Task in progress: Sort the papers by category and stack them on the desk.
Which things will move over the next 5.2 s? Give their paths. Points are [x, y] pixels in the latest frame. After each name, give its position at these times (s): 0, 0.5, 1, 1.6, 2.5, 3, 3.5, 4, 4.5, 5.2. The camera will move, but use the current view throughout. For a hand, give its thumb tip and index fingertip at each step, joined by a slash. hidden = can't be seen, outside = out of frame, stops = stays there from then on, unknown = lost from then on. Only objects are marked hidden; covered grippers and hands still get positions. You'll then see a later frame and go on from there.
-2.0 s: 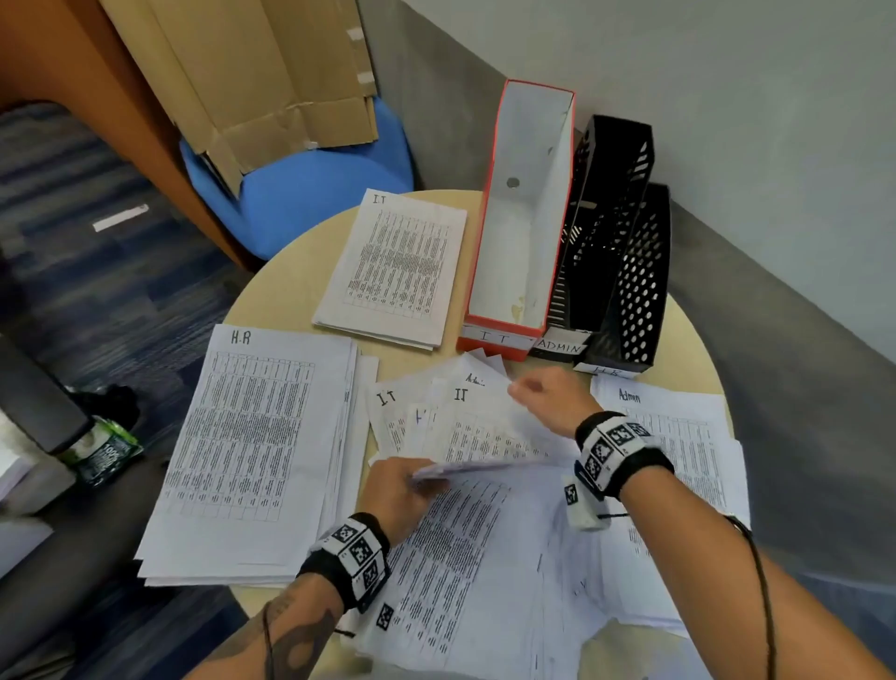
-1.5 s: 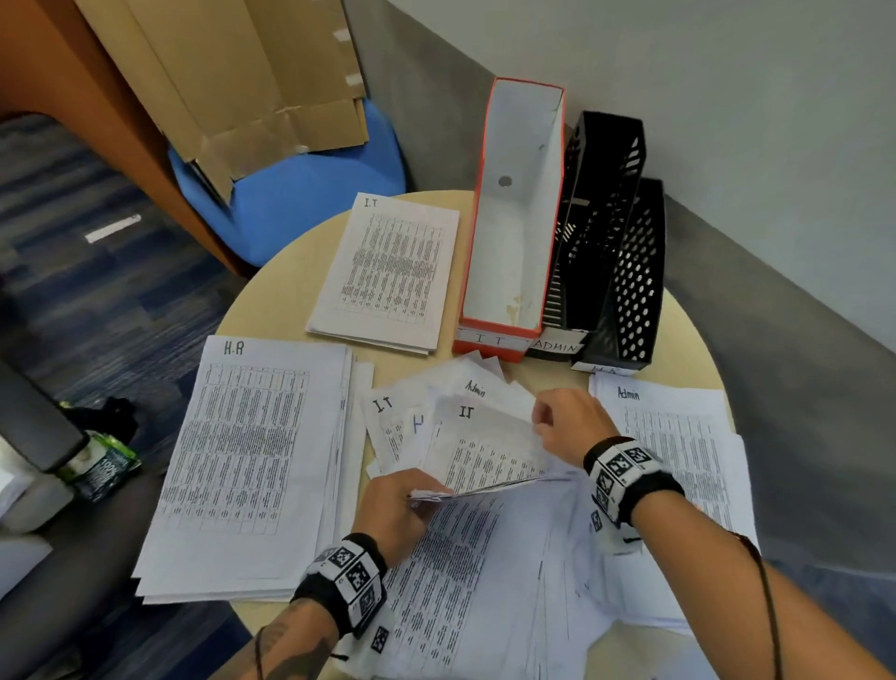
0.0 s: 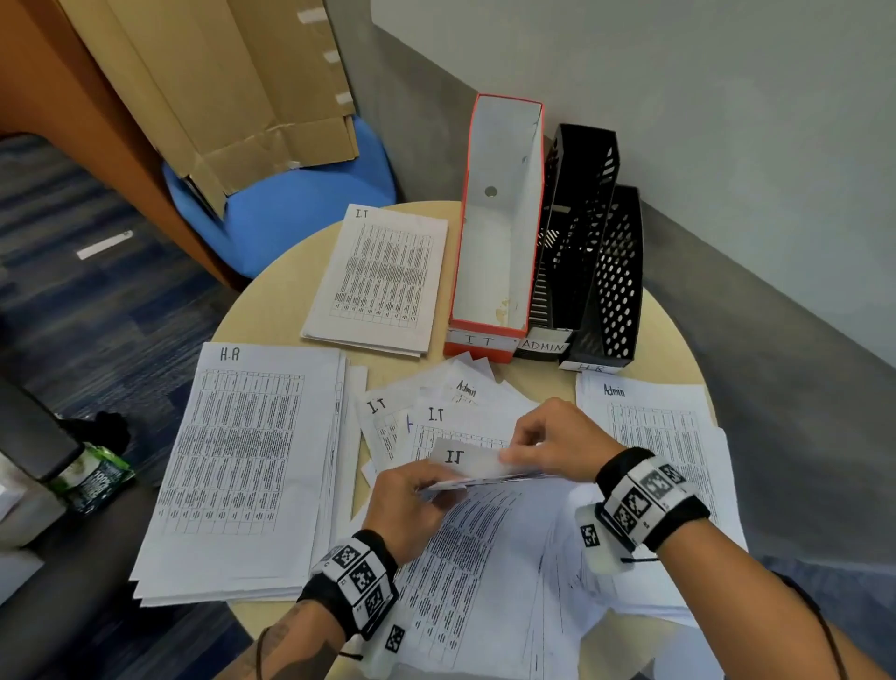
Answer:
bunch of printed sheets marked IT: [476, 526] [466, 536] [473, 533] [473, 533] [476, 528] [483, 524] [478, 533] [527, 519] [553, 445] [515, 453]
left hand: [462, 490]/[468, 478] [431, 503]/[439, 491] [438, 499]/[447, 494] [424, 515]/[443, 506] [435, 504]/[443, 492] [448, 497]/[414, 458] [440, 525]/[449, 510] [514, 497]/[491, 471] [462, 428]/[396, 336] [426, 473]/[413, 461]
right hand: [497, 456]/[519, 465] [513, 428]/[510, 419] [557, 435]/[548, 424] [555, 426]/[548, 420] [575, 460]/[566, 466] [561, 427]/[569, 441] [531, 434]/[528, 437] [632, 535]/[590, 469] [679, 452]/[688, 438] [624, 493]/[637, 490]

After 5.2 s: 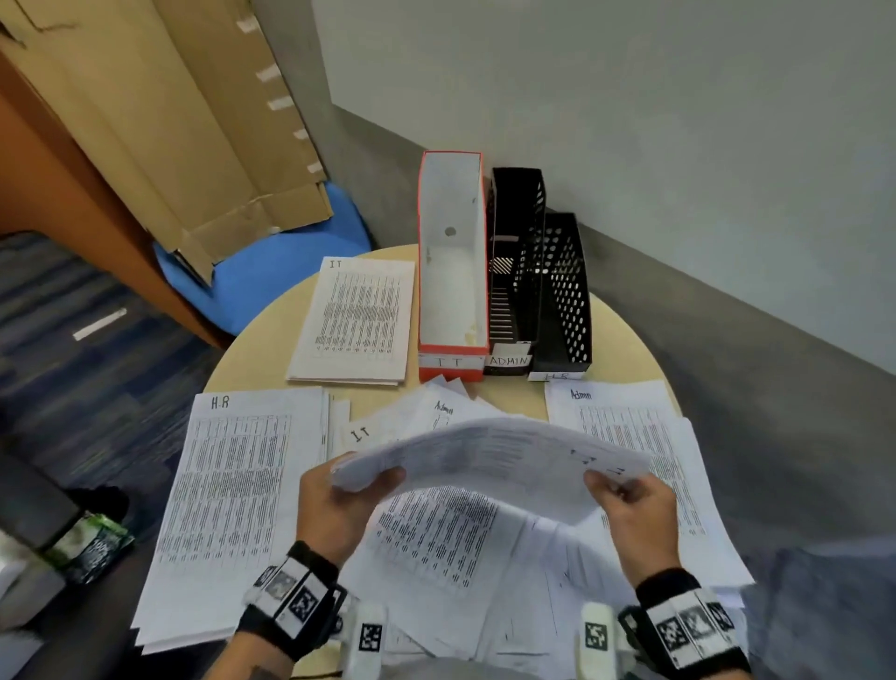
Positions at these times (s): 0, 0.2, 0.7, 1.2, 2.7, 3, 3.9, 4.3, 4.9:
bunch of printed sheets marked IT: [490, 460] [484, 497] [481, 481] [466, 473] [347, 323] stops
bunch of printed sheets marked Admin: [441, 530] [441, 530] [441, 530] [441, 530] [441, 530] [420, 458] [444, 538] [456, 542] [426, 526]
left hand: [401, 481]/[387, 469] [419, 514]/[398, 486] [412, 502]/[401, 474] [396, 505]/[394, 491] [377, 371]/[387, 397] [420, 481]/[404, 461] [407, 532]/[382, 551] [404, 490]/[399, 494] [442, 514]/[436, 514]
right hand: [585, 479]/[596, 473] [564, 519]/[569, 488] [551, 514]/[563, 489] [545, 476]/[554, 460] [520, 547]/[515, 540] [502, 510]/[529, 497] [508, 503]/[518, 513] [533, 497]/[538, 461] [467, 479]/[462, 441]

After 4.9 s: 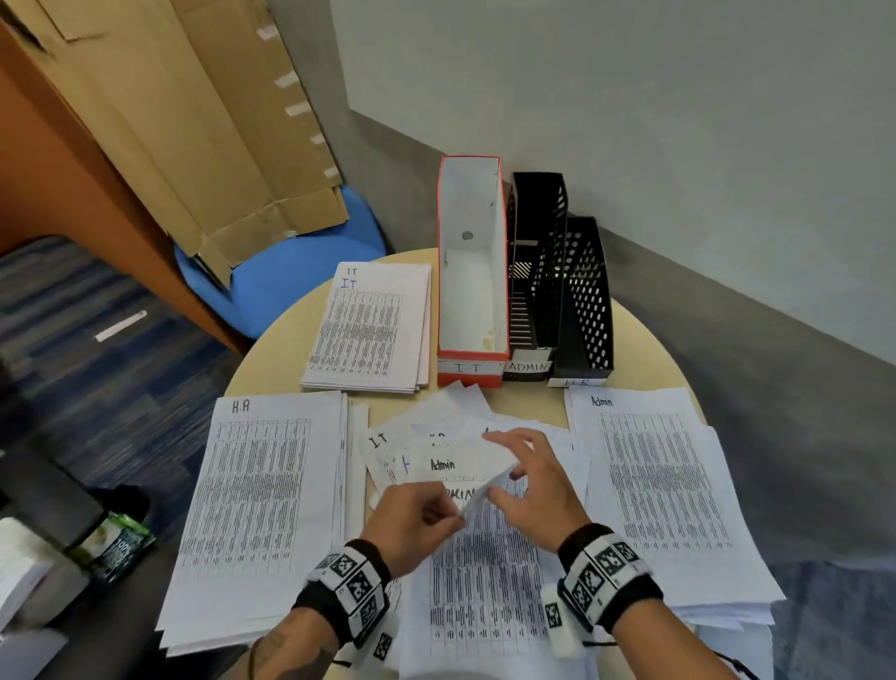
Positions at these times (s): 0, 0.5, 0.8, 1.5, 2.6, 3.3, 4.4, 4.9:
left hand: [465, 523]/[459, 522] [449, 498]/[440, 459] [446, 495]/[437, 505] [446, 492]/[431, 442] [438, 484]/[432, 455] [444, 503]/[427, 452] [447, 485]/[437, 445] [437, 484]/[432, 466]
right hand: [489, 487]/[484, 449] [514, 498]/[506, 495] [500, 486]/[504, 497] [523, 494]/[519, 495] [510, 501]/[507, 505] [511, 505]/[508, 507] [498, 506]/[492, 509] [495, 504]/[491, 503]

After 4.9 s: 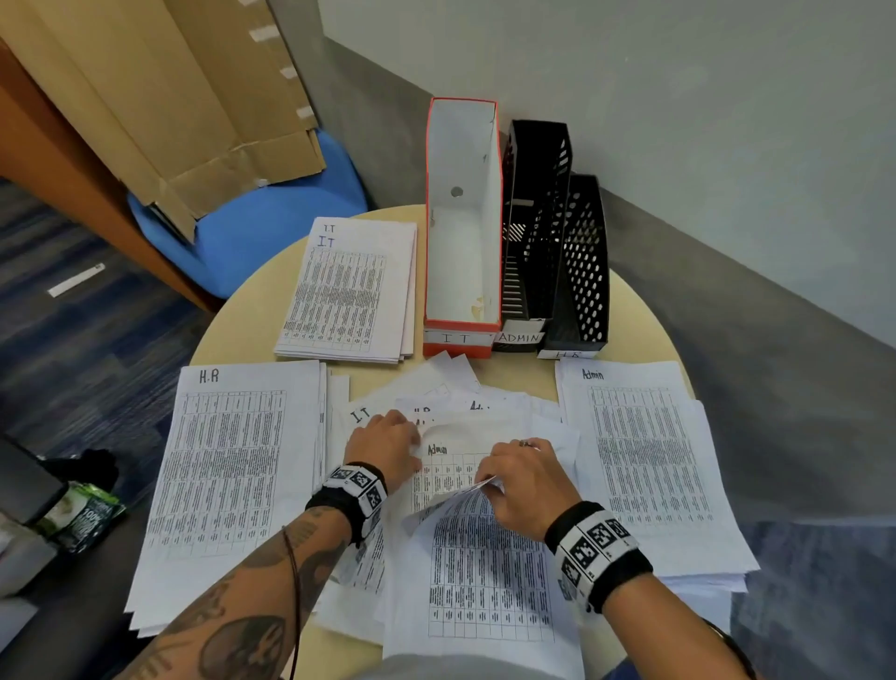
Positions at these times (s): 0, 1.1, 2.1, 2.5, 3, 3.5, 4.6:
left hand: [422, 460]/[417, 441] [437, 487]/[443, 470] [428, 457]/[420, 421] [456, 487]/[454, 450] [458, 491]/[460, 457] [450, 488]/[456, 463] [449, 438]/[451, 442]
right hand: [483, 483]/[478, 482] [480, 477]/[478, 473] [489, 480]/[477, 478] [475, 468]/[462, 444] [477, 475]/[469, 460] [475, 479]/[467, 463] [490, 502]/[488, 490]

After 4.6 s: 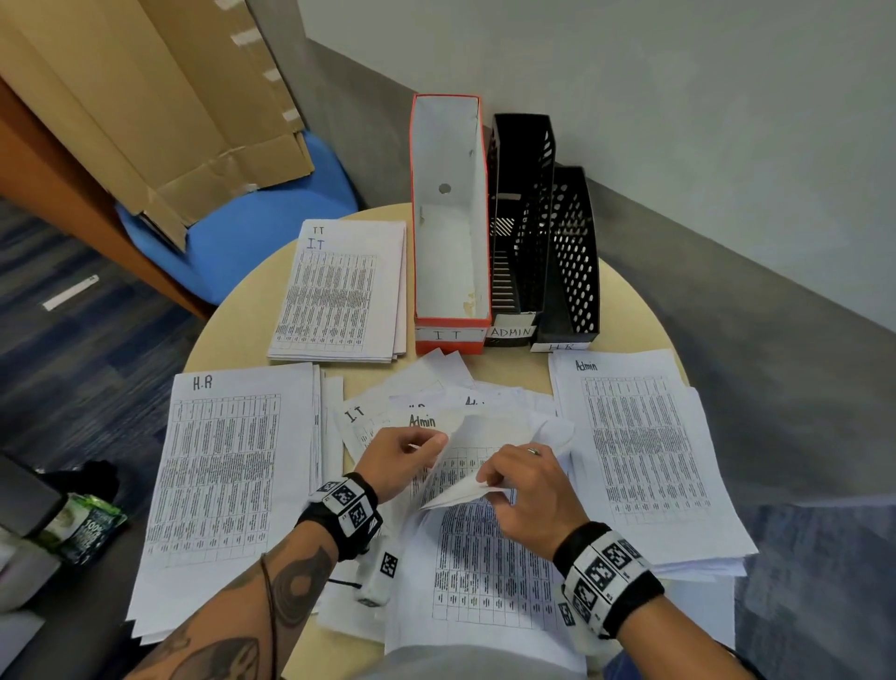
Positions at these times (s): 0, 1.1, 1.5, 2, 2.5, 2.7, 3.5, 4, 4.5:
left hand: [443, 435]/[446, 439] [451, 461]/[453, 465] [432, 443]/[433, 459] [425, 438]/[429, 455] [441, 437]/[438, 440] [431, 469]/[416, 402] [456, 427]/[442, 424] [412, 463]/[397, 448] [411, 478]/[397, 439]
right hand: [486, 496]/[482, 485] [477, 485]/[473, 456] [479, 485]/[474, 441] [497, 491]/[487, 489] [483, 504]/[490, 498] [484, 507]/[484, 499] [489, 495]/[487, 475] [490, 510]/[488, 507] [480, 518]/[477, 515]

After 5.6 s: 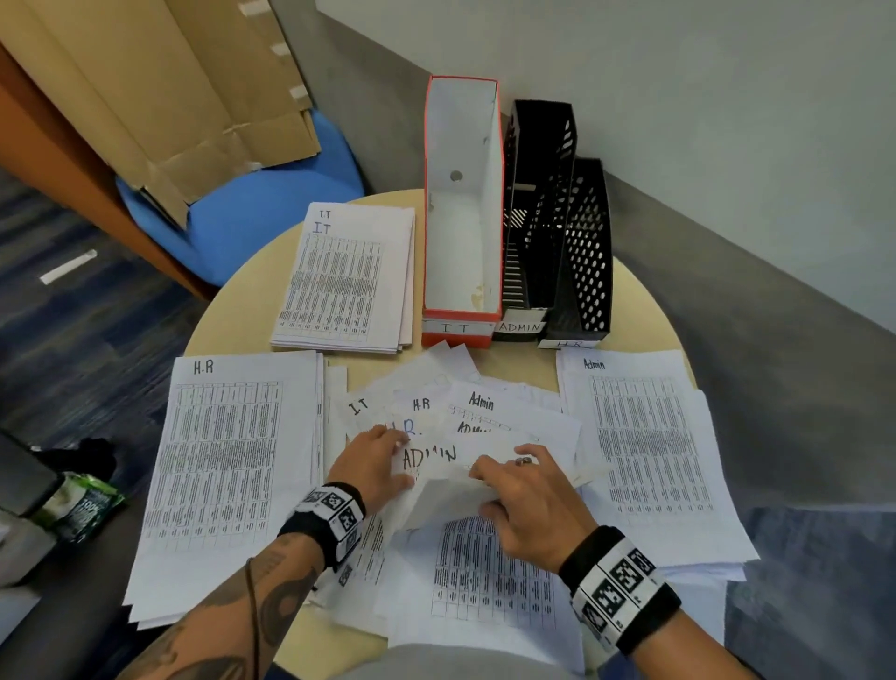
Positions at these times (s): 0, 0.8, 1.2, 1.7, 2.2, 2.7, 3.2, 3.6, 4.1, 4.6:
left hand: [412, 474]/[407, 438] [419, 470]/[415, 444] [430, 491]/[414, 481] [433, 471]/[428, 445] [424, 472]/[424, 474] [436, 517]/[436, 495] [431, 533]/[436, 496] [439, 509]/[437, 485] [432, 501]/[433, 481] [427, 480]/[423, 467]
right hand: [487, 510]/[474, 482] [490, 534]/[484, 531] [487, 545]/[474, 532] [500, 529]/[474, 511] [494, 543]/[475, 530] [484, 543]/[464, 518] [488, 546]/[472, 525] [487, 540]/[471, 521] stops

